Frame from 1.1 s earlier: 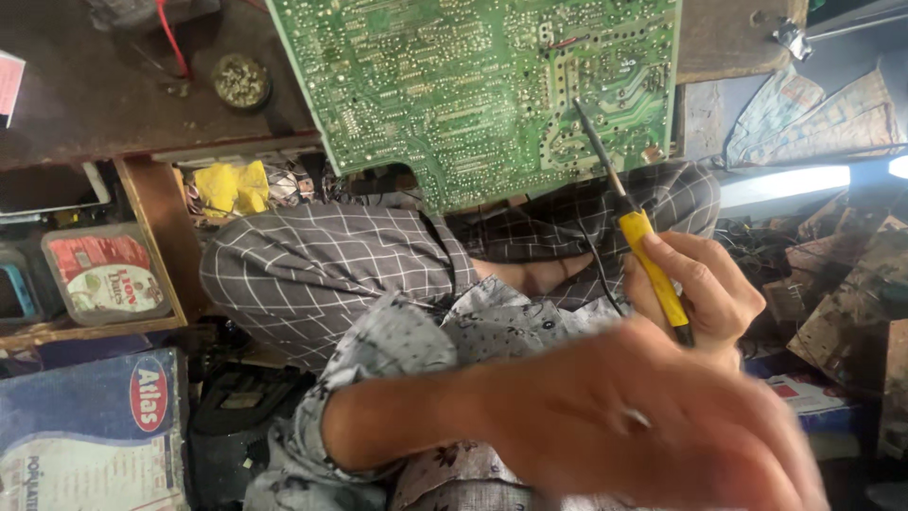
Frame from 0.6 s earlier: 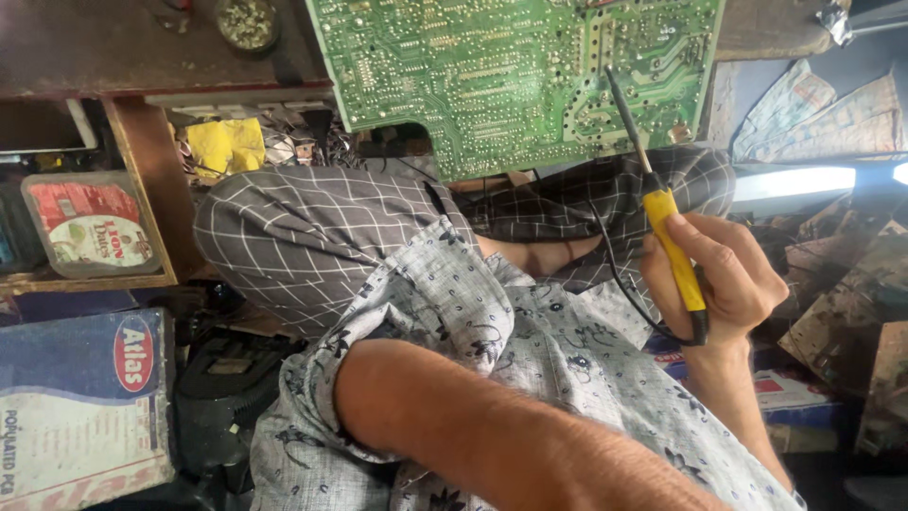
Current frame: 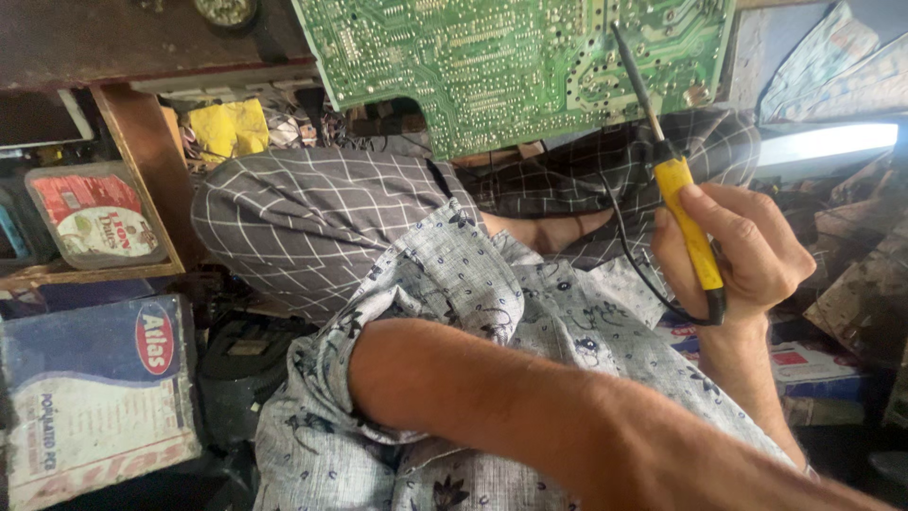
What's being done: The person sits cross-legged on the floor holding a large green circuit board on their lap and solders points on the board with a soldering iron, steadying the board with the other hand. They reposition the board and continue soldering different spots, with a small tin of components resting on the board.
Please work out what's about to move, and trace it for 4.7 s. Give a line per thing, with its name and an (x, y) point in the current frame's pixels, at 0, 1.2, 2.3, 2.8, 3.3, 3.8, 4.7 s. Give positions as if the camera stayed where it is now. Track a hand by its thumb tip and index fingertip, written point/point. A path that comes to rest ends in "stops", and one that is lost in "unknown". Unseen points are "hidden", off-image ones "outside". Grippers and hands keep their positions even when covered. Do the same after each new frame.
yellow-handled soldering iron: (671, 173) (674, 176) (699, 161) (713, 150) (714, 147) (734, 128) (731, 130)
left hand: outside/(875, 506) (552, 35)/outside stops
right hand: (667, 204)/(686, 190) (678, 203)/(702, 186) (730, 188)/(723, 176) (735, 174)/(738, 162) (739, 177)/(738, 160) (759, 153)/(759, 139) (750, 157)/(756, 143)

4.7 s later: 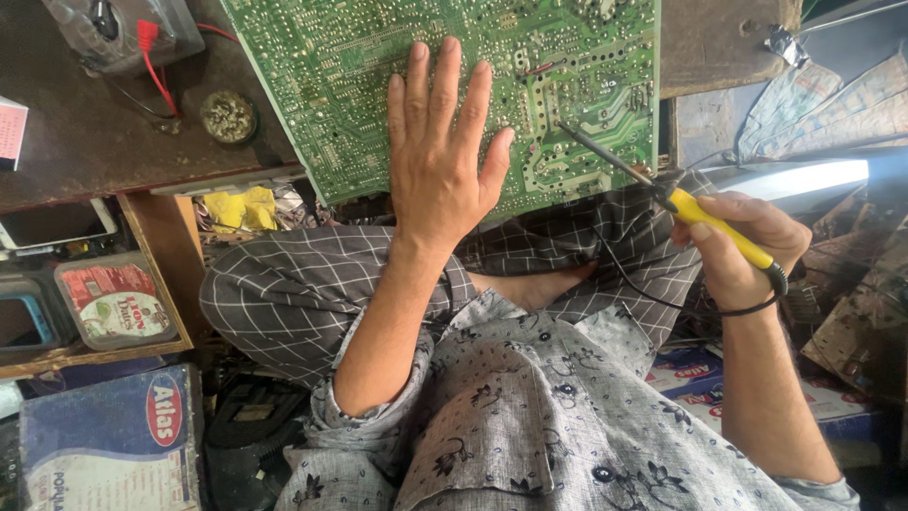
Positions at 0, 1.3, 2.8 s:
yellow-handled soldering iron: (678, 200) (656, 221) (647, 235)
right hand: (698, 224)/(702, 211) (680, 244)/(681, 231) (667, 262)/(671, 248)

